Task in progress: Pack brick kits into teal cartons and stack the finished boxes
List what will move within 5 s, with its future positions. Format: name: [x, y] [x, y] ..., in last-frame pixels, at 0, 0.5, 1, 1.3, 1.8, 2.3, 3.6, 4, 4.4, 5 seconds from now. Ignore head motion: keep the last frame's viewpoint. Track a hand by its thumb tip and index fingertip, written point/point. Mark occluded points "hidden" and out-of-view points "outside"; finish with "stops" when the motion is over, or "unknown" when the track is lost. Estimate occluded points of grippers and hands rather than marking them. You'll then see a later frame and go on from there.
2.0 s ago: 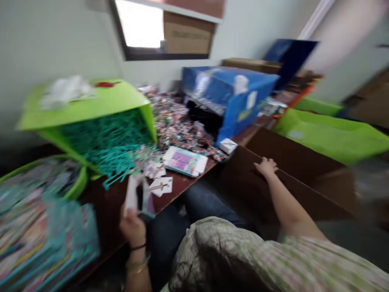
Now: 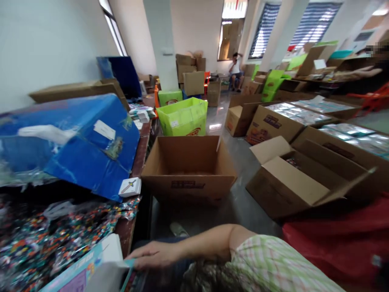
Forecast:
teal printed carton: [115, 278] [163, 274] [162, 281] [159, 285] [166, 282] outside hidden hidden hidden hidden
teal printed carton: [82, 272] [82, 272] [82, 272] [82, 272] [82, 272] [82, 272] outside outside outside outside
right hand: [126, 271]/[121, 267] [138, 260]/[139, 260] [137, 262]/[137, 267] [126, 276]/[132, 279] [151, 272]/[143, 274] [139, 250]/[129, 240] [104, 271]/[104, 259] outside/[101, 281] outside outside

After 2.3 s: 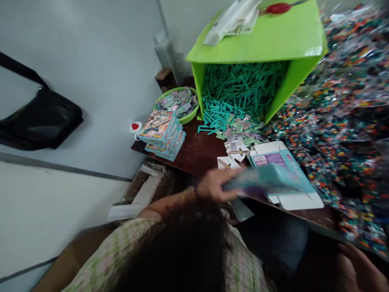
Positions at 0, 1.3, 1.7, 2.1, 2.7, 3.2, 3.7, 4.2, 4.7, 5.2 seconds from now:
teal printed carton: [258, 180] [147, 122] stops
teal printed carton: [286, 173] [280, 171] [264, 174] [257, 182] [235, 199] [237, 203] [236, 206] [216, 168] [200, 139] [205, 141]
left hand: [236, 192]/[238, 171] [261, 164]/[254, 165] [263, 166]/[259, 164] [258, 171]/[245, 151] [233, 172]/[233, 171] [234, 177]/[239, 177] [234, 179]/[233, 182] [197, 147]/[202, 151] [202, 166]/[200, 153] [207, 158]/[210, 145]
right hand: [329, 254]/[339, 236] [304, 198]/[312, 194] [286, 203]/[296, 195] [266, 193]/[264, 182] [260, 185]/[250, 190] [253, 175]/[245, 179] [247, 193]/[239, 185] [234, 198]/[231, 192] [205, 160]/[200, 162] [240, 156]/[238, 153]

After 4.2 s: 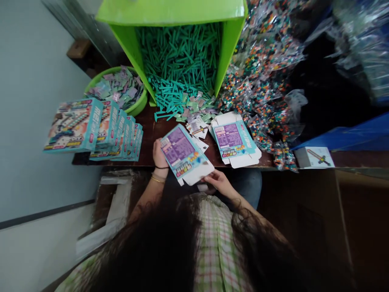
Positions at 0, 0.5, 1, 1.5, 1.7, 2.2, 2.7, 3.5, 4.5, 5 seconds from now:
teal printed carton: [184, 153] [157, 129] [166, 129] [162, 136] [164, 138] [165, 141] [165, 142] [157, 131] [166, 133] [166, 133]
white sword picture card: [199, 128] [199, 128] [199, 128] [199, 129] [201, 128] [167, 143] hidden hidden hidden hidden
left hand: [157, 138]/[165, 141] [169, 157]/[162, 144] [172, 146]/[171, 132] [153, 138]/[155, 139] [156, 142]/[155, 147] [153, 139]/[155, 147] [180, 154]/[182, 152] [144, 132]/[149, 132] [209, 155]/[214, 151] [207, 163]/[210, 160]
right hand: [205, 176]/[202, 171] [168, 151]/[164, 153] [201, 134]/[200, 132] [204, 131]/[205, 138] [207, 127]/[208, 133] [173, 145]/[168, 137] [217, 119]/[214, 117] [164, 128]/[159, 125] [273, 108]/[269, 110] [274, 157]/[284, 153]

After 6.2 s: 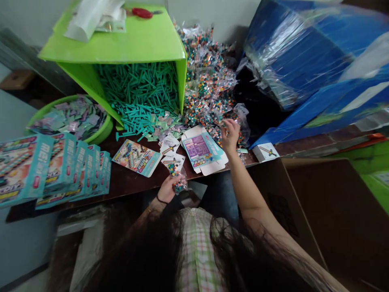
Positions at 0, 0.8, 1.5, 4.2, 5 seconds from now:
clear bag of colorful bricks: [178, 180] [189, 177] [185, 177] hidden [178, 173]
black studded plate: hidden hidden hidden [233, 108] [178, 173]
left hand: [182, 177]/[180, 174] [190, 176]/[187, 169] [186, 175]/[185, 173] unknown
right hand: [222, 129]/[221, 121] [188, 159]/[187, 148] [236, 168]/[235, 160] [235, 112]/[228, 107] [185, 180]/[184, 170]

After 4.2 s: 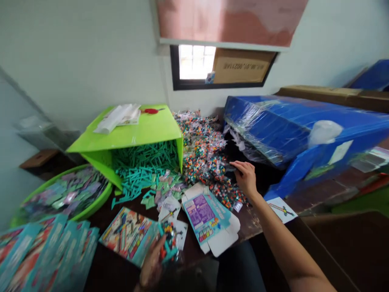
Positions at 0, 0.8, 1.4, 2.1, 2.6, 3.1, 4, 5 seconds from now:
teal printed carton: [129, 235] [129, 235] [129, 235] [128, 235] [129, 244] [136, 243] [137, 248] [133, 246]
clear bag of colorful bricks: hidden [177, 257] [178, 248] [171, 243] [164, 239] [172, 246] [168, 246] [139, 256]
black studded plate: [231, 168] [181, 253] [180, 246] [173, 238] [162, 238] [168, 249] [167, 243] [142, 241]
right hand: [233, 172]/[226, 167] [190, 268]/[188, 248] [187, 258]/[188, 245] [181, 253]/[179, 235] [171, 248]/[169, 228] [181, 256]/[173, 234] [171, 254]/[168, 240] [147, 255]/[148, 228]

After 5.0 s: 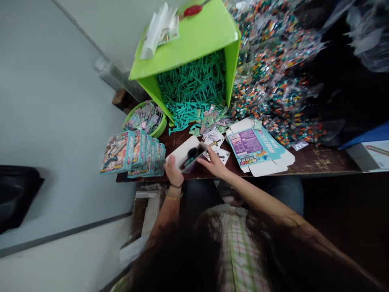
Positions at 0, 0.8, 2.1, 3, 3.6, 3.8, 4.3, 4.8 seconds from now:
teal printed carton: [186, 155] [188, 159] [182, 162] [192, 164] [185, 169] [185, 169] [188, 167] [189, 168]
left hand: [171, 153]/[180, 152] [175, 163]/[183, 160] [174, 158]/[181, 156] [182, 161]/[184, 158] [182, 163]/[186, 159] [175, 164]/[184, 156] [188, 172]/[186, 162] [195, 171]/[188, 164]
right hand: [196, 160]/[196, 147] [188, 156]/[190, 145] [184, 166]/[178, 169] [198, 157]/[193, 156] [189, 165]/[181, 163] [192, 164]/[183, 164] [197, 168]/[187, 166] [197, 167]/[186, 162]

